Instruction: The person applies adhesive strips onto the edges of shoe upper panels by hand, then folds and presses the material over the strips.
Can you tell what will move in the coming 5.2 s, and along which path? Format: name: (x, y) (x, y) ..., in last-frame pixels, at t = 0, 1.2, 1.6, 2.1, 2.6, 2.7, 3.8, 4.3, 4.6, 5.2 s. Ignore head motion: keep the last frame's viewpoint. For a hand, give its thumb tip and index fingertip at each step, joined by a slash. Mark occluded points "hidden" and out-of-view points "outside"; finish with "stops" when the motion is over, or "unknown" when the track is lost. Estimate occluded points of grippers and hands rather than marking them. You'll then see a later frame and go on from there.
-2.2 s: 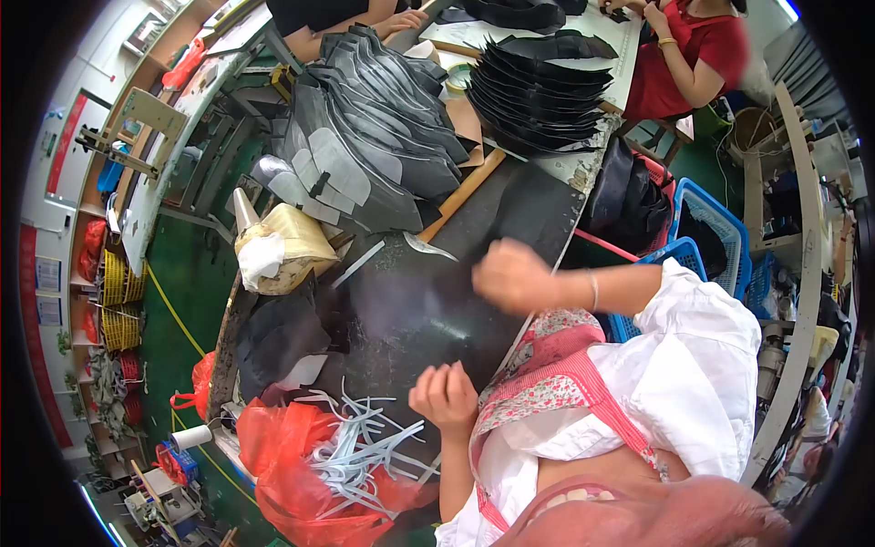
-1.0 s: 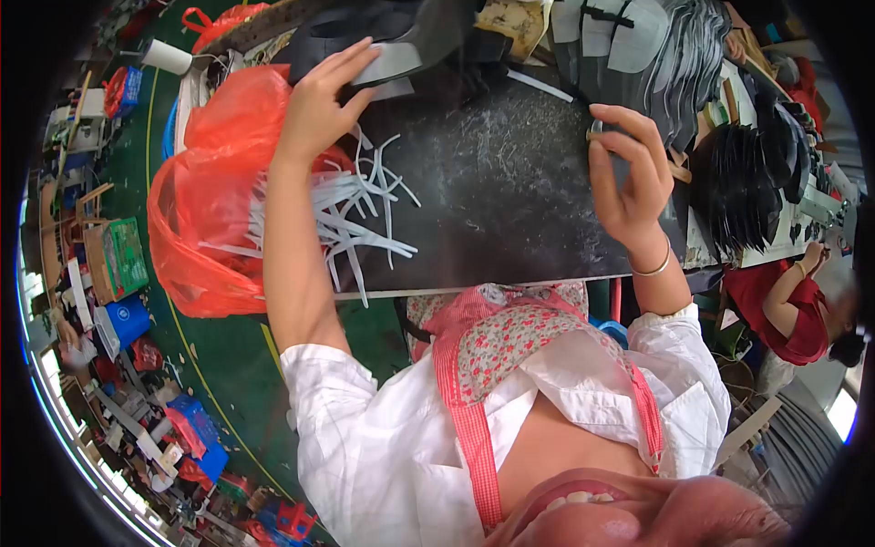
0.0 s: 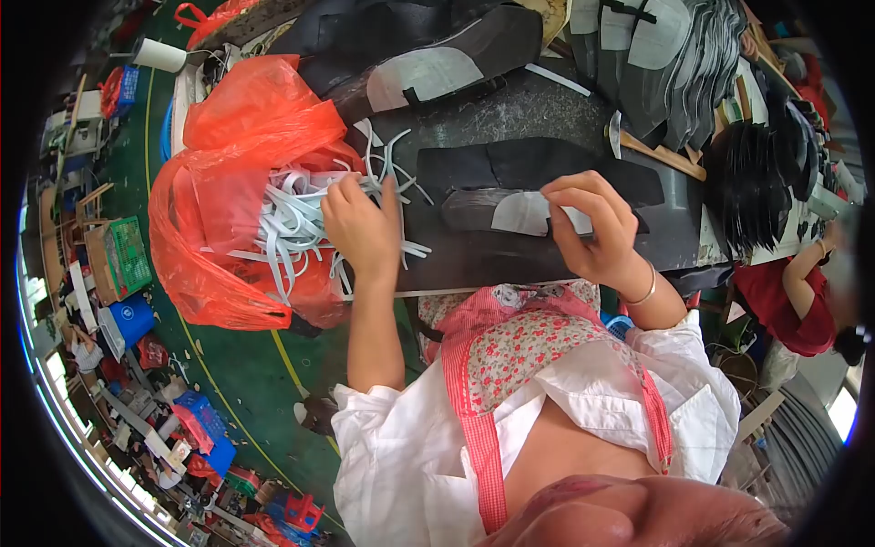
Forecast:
black shoe upper panel with grey patch: (533, 194) (533, 194) (534, 201) (530, 206) (532, 210) (531, 208) (529, 217) (531, 210) (512, 231) (490, 233)
light blue adhesive strip: hidden (600, 219) (612, 223) (491, 223) (505, 208) (506, 208) (546, 201) (551, 199) (534, 224) (534, 227)
light blue adhesive strip: hidden (534, 142) (557, 102) stops
left hand: (380, 174)/(364, 184) (533, 143)/(542, 129) (507, 199)/(503, 175) (480, 238)/(481, 221) (480, 237)/(481, 213) (483, 237)/(482, 209) (560, 246)/(559, 204) (553, 246)/(568, 213) (522, 263)/(533, 249) (585, 270)/(592, 228)
right hand: (553, 205)/(556, 195) (614, 223)/(599, 218) (622, 242)/(613, 240) (511, 223)/(511, 220) (518, 213)/(521, 210) (519, 213)/(522, 210) (597, 206)/(610, 197) (600, 201)/(619, 193) (591, 228)/(606, 226) (601, 224)/(610, 220)

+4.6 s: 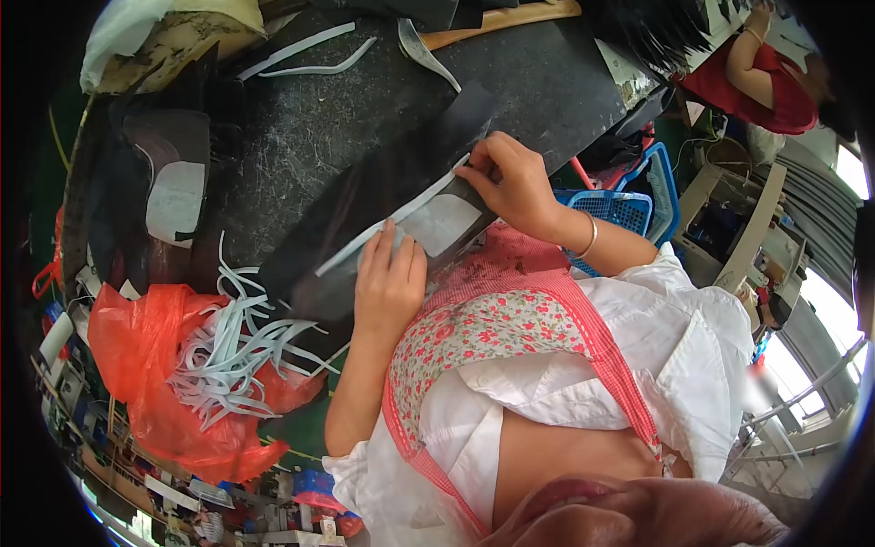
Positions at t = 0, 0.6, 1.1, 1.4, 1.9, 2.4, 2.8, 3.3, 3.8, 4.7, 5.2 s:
black shoe upper panel with grey patch: (399, 205) (385, 228) (390, 233) (410, 229) (405, 233) (394, 230) (378, 254) (394, 260) (397, 260) (443, 224) (446, 222)
light blue adhesive strip: (394, 217) (395, 221) (388, 227) (377, 267) (360, 269) (345, 267) (353, 283) hidden hidden hidden hidden
left hand: (414, 260)/(412, 243) (488, 216)/(462, 172) (496, 207)/(462, 172) (496, 214)/(462, 207) (431, 264)/(411, 238) (396, 281)/(384, 250) (347, 303)/(335, 316) (342, 311)/(302, 307) (347, 318)/(323, 313) (381, 283)/(359, 270) (368, 296)/(359, 271)
right hand: (461, 171)/(477, 158) (471, 158)/(478, 148) (511, 186)/(508, 174) (520, 206)/(521, 191) (515, 201)/(514, 188) (491, 201)/(484, 192) (421, 262)/(410, 231) (439, 272)/(429, 260) (418, 282)/(405, 268) (464, 254)/(453, 240) (435, 277)/(425, 264)

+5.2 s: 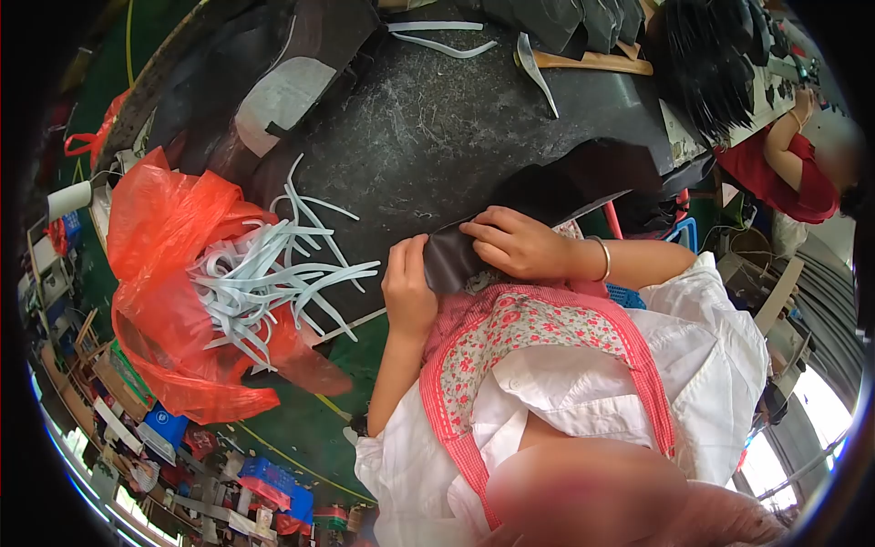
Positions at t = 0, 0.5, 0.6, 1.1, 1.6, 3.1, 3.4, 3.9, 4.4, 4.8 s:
black shoe upper panel with grey patch: (520, 208) (520, 207) (520, 206) (537, 190) (538, 181) (521, 193) (527, 189) (529, 195) (531, 188) (587, 161)
left hand: (420, 264)/(422, 235) (418, 258)/(418, 233) (414, 259)/(405, 240) (513, 256)/(485, 216) (539, 227)/(523, 205) (511, 237)/(529, 209) (513, 237)/(528, 213) (507, 232)/(532, 207) (507, 235)/(529, 211) (570, 212)/(586, 203)
right hand: (492, 260)/(488, 244) (490, 266)/(485, 253) (483, 268)/(476, 255) (569, 217)/(561, 188) (570, 227)/(552, 193) (555, 219)/(548, 209) (567, 226)/(550, 216) (552, 230)/(549, 215) (544, 219)/(548, 207) (604, 203)/(609, 191)

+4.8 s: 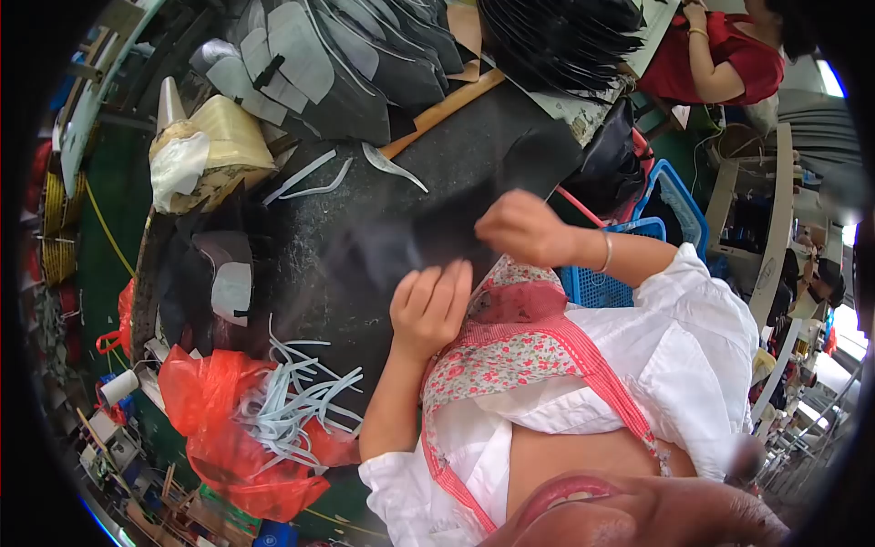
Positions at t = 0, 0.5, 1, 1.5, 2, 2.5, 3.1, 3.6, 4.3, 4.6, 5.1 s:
black shoe upper panel with grey patch: (451, 226) (508, 47) hidden hidden hidden hidden hidden hidden hidden hidden hidden
black shoe upper panel with grey patch: (216, 287) (216, 287) (224, 283) (396, 269) (395, 285) (401, 270) (397, 272) (404, 274) (410, 268) (411, 268) (401, 262)
light blue adhesive strip: (321, 189) (321, 189) (321, 189) (321, 189) (321, 189) (321, 189) (321, 189) (321, 189) (321, 189) (321, 189) (360, 212)
light blue adhesive strip: (299, 176) (299, 176) (299, 176) (287, 168) (382, 285) (383, 314) (391, 298) (395, 285) (399, 283) (388, 296) (390, 281)
left hand: (453, 280)/(459, 267) (463, 519)/outside (241, 325)/(211, 295) (422, 302)/(399, 266) (402, 303)/(379, 283) (400, 332)/(381, 324) (408, 323)/(373, 306) (420, 315)/(384, 296) (453, 280)/(424, 254) (457, 282)/(425, 253) (392, 283)/(322, 269)
right hand: (496, 245)/(489, 235) (551, 83)/(555, 78) (338, 179)/(331, 172) (312, 163)/(313, 160) (400, 283)/(396, 280) (394, 307)/(394, 300) (395, 299)/(394, 290) (428, 254)/(423, 247) (436, 248)/(440, 240) (357, 216)/(361, 207) (358, 260)/(351, 247)

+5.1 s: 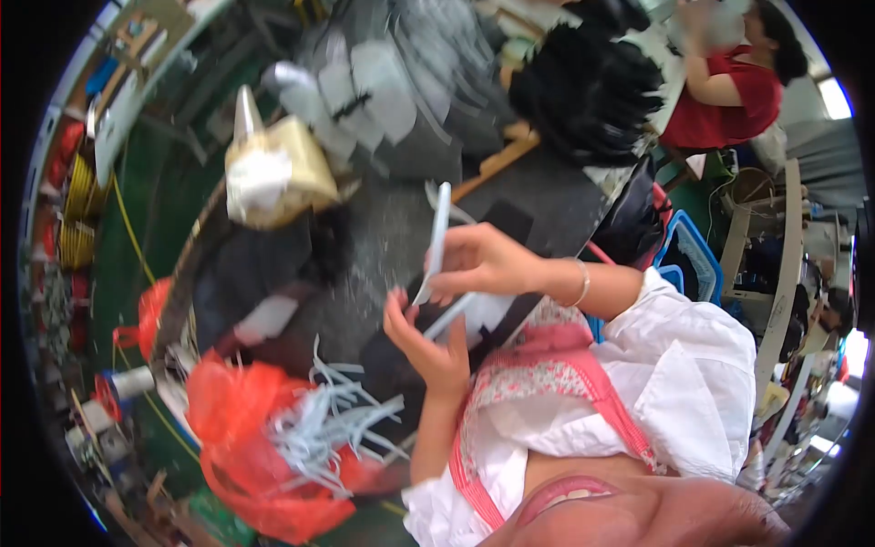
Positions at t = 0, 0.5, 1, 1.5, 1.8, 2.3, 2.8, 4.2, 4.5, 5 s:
light blue adhesive strip: (436, 246) (483, 290) (514, 302) (498, 302) (509, 259) (491, 275) (486, 277) (483, 274) (485, 272) hidden
left hand: (457, 312)/(393, 295) (464, 308)/(457, 304) (512, 315)/(509, 307) (498, 309)/(491, 302) (443, 294)/(437, 280) (499, 319)/(484, 302) (505, 316)/(489, 299) (488, 340)/(475, 328) (521, 316)/(492, 294) (512, 312)/(487, 302)
right hand: (434, 287)/(427, 276) (496, 289)/(491, 281) (526, 307)/(518, 298) (512, 304)/(505, 296) (501, 265)/(497, 258) (493, 278)/(489, 268) (489, 280)/(486, 266) (494, 260)/(499, 251) (488, 255)/(483, 233) (496, 288)/(483, 282)

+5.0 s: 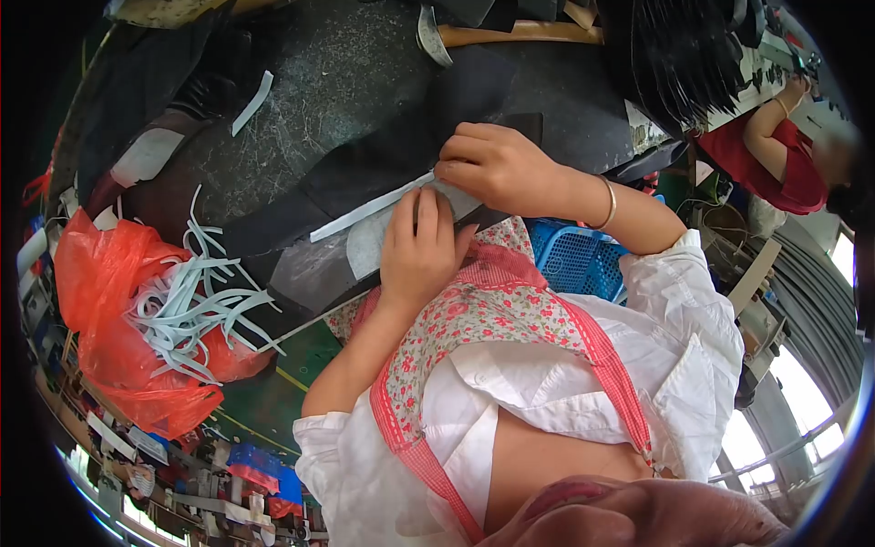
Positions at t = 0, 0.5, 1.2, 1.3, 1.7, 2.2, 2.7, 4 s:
black shoe upper panel with grey patch: (376, 198) (374, 201) (380, 200) (381, 198) (400, 199) (394, 197) (397, 205) (363, 221)
light blue adhesive strip: (372, 206) (367, 211) (369, 211) (368, 212) (361, 218) (371, 210) (366, 217) (296, 239)
left hand: (466, 225)/(439, 198) (462, 223)/(437, 201) (478, 224)/(448, 171) (485, 218)/(453, 160) (487, 214)/(458, 171) (489, 208)/(454, 189) (449, 235)/(433, 202) (325, 237)/(305, 233)
right hand: (461, 187)/(447, 172) (444, 183)/(441, 172) (456, 120)/(461, 53) (443, 109)/(450, 38) (514, 194)/(519, 177) (529, 206)/(533, 189) (527, 198)/(531, 185) (399, 219)/(394, 200)

